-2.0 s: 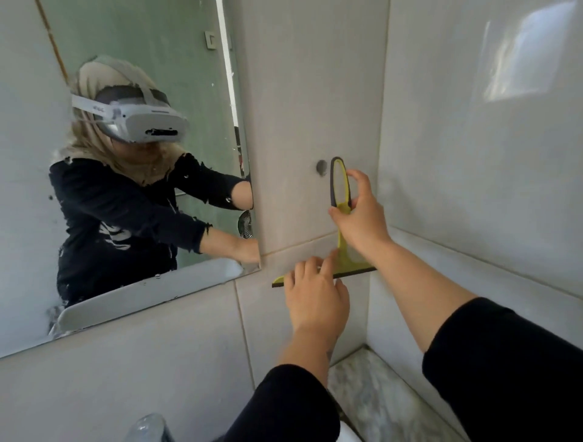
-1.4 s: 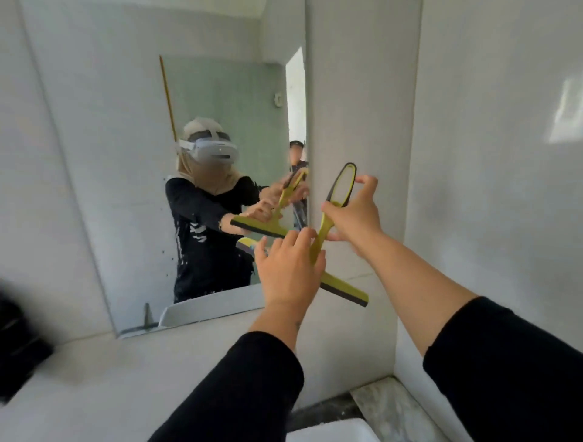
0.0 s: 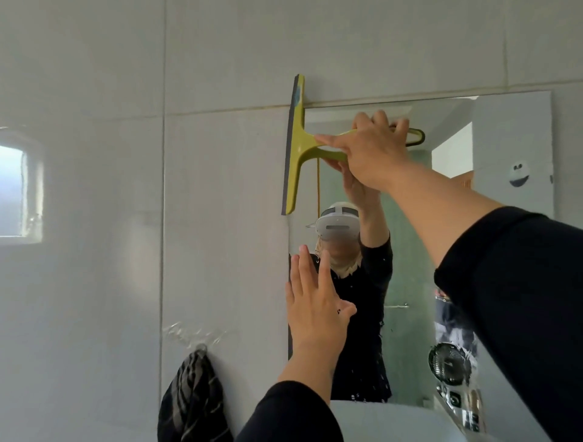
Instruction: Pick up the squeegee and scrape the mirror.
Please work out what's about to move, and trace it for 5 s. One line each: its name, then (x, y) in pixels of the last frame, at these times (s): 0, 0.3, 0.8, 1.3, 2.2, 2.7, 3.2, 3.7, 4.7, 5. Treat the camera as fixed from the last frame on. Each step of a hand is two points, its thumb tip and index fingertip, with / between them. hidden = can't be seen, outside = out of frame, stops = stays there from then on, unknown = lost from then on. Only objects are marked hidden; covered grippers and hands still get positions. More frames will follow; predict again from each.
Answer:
yellow squeegee: (317, 147) (336, 151) (400, 155) (474, 161) (532, 201) (474, 222) (387, 231) (347, 251) (512, 282) (513, 304)
left hand: (351, 297)/(323, 246) (356, 294)/(323, 247) (385, 306)/(349, 249) (383, 305)/(348, 250) (382, 309)/(345, 251) (372, 304)/(346, 253) (327, 314)/(295, 262) (317, 313)/(280, 260) (413, 354)/(385, 294) (413, 361)/(384, 295)
right hand: (344, 140)/(314, 122) (362, 144)/(335, 126) (436, 148)/(400, 131) (516, 155)/(476, 137) (551, 227)/(536, 188) (470, 240)/(487, 212) (376, 244)/(392, 219) (356, 275)/(342, 239) (541, 308)/(509, 273) (523, 337)/(508, 295)

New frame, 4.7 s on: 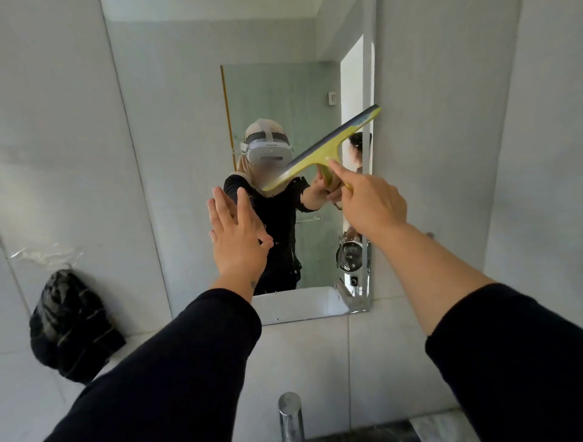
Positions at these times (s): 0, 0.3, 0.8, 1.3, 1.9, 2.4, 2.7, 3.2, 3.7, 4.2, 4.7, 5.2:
yellow squeegee: (331, 161) (332, 181) (277, 212) (201, 232) (238, 248) (318, 248) (327, 262) (309, 280) (248, 300) (208, 323) (264, 320) (313, 319)
left hand: (268, 236)/(239, 188) (267, 241)/(239, 189) (230, 251)/(205, 201) (173, 271)/(139, 222) (225, 277)/(197, 231) (263, 284)/(246, 236) (262, 287)/(246, 236) (243, 284)/(233, 236) (196, 306)/(182, 259) (192, 322)/(172, 278) (244, 327)/(230, 282) (283, 330)/(275, 286)
right hand: (348, 179)/(330, 153) (335, 204)/(330, 173) (275, 229)/(284, 199) (220, 250)/(217, 218) (282, 259)/(247, 233) (334, 266)/(318, 237) (335, 282)/(327, 250) (307, 302)/(313, 269) (250, 317)/(255, 282) (235, 338)/(219, 302) (305, 328)/(268, 302) (331, 333)/(313, 304)

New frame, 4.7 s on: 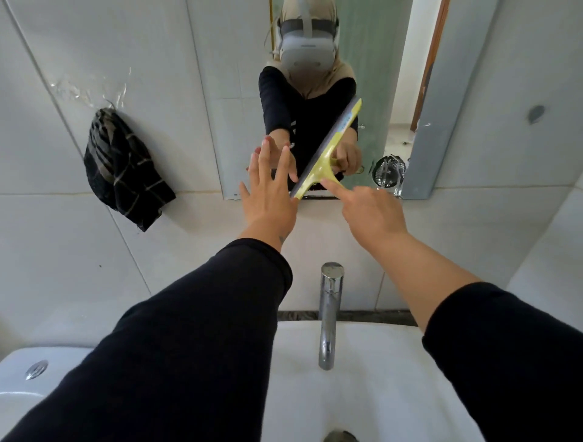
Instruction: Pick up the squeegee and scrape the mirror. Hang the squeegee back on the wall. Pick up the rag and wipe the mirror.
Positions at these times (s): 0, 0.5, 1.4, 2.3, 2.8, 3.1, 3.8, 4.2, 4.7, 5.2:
yellow squeegee: (325, 175) (379, 183) (428, 230) (501, 212) (540, 201) (537, 186) (519, 183) (540, 154) (540, 154) hidden
left hand: (293, 194)/(283, 142) (333, 204)/(332, 154) (388, 207)/(389, 167) (441, 172)/(429, 151) (451, 242)/(460, 227) (460, 235)/(472, 212) (458, 210)/(464, 186) (346, 171)/(353, 144) (109, 168)/(108, 135) (114, 162)/(88, 123)
right hand: (361, 199)/(323, 168) (387, 209)/(372, 176) (435, 252)/(432, 215) outside (557, 125)/(553, 118) (544, 114)/(546, 107) (528, 120)/(536, 112) (394, 110)/(393, 103) (138, 139)/(141, 121) (102, 131)/(98, 101)

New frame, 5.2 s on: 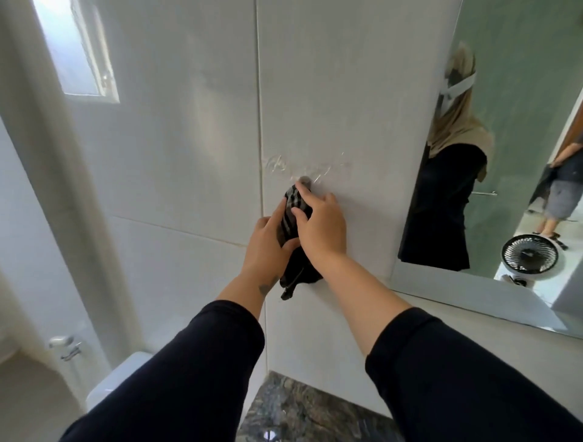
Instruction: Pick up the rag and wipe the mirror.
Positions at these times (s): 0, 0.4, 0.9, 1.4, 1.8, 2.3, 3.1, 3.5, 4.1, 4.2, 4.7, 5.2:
black checked rag: (295, 237) (414, 131) outside outside outside outside outside outside outside outside outside outside
left hand: (296, 233)/(283, 194) (353, 146)/(335, 83) outside (509, 19)/outside (530, 20)/outside (527, 35)/outside (527, 34)/outside (533, 30)/outside outside outside (580, 129)/outside (580, 104)/outside
right hand: (297, 204)/(299, 176) (347, 111)/(354, 66) outside outside outside outside outside outside outside outside outside outside

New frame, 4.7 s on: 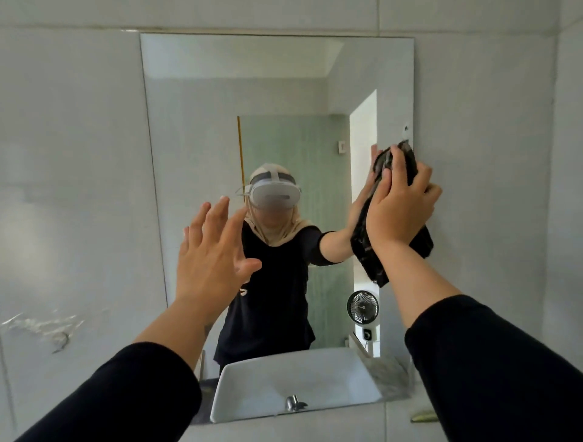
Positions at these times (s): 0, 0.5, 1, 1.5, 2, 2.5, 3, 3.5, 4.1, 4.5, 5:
black checked rag: (396, 210) (341, 217) (223, 233) (321, 256) (394, 295) (310, 302) (243, 340) (330, 345) (395, 382) (321, 394) (182, 438)
left hand: (259, 262)/(241, 208) (245, 251)/(232, 211) (159, 248)/(143, 215) (221, 253)/(207, 212) (243, 268)/(224, 222) (223, 263)/(213, 223) (177, 289)/(172, 258) (237, 329)/(229, 293) (256, 343)/(239, 303) (239, 350)/(232, 315) (136, 402)/(139, 380)
right hand: (392, 172)/(397, 152) (324, 183)/(326, 160) (181, 231)/(165, 197) (284, 238)/(276, 214) (395, 262)/(403, 242) (286, 278)/(287, 254) (205, 331)/(177, 316) (298, 324)/(291, 303) (385, 350)/(392, 329) (299, 370)/(301, 344) (168, 414)/(161, 374)

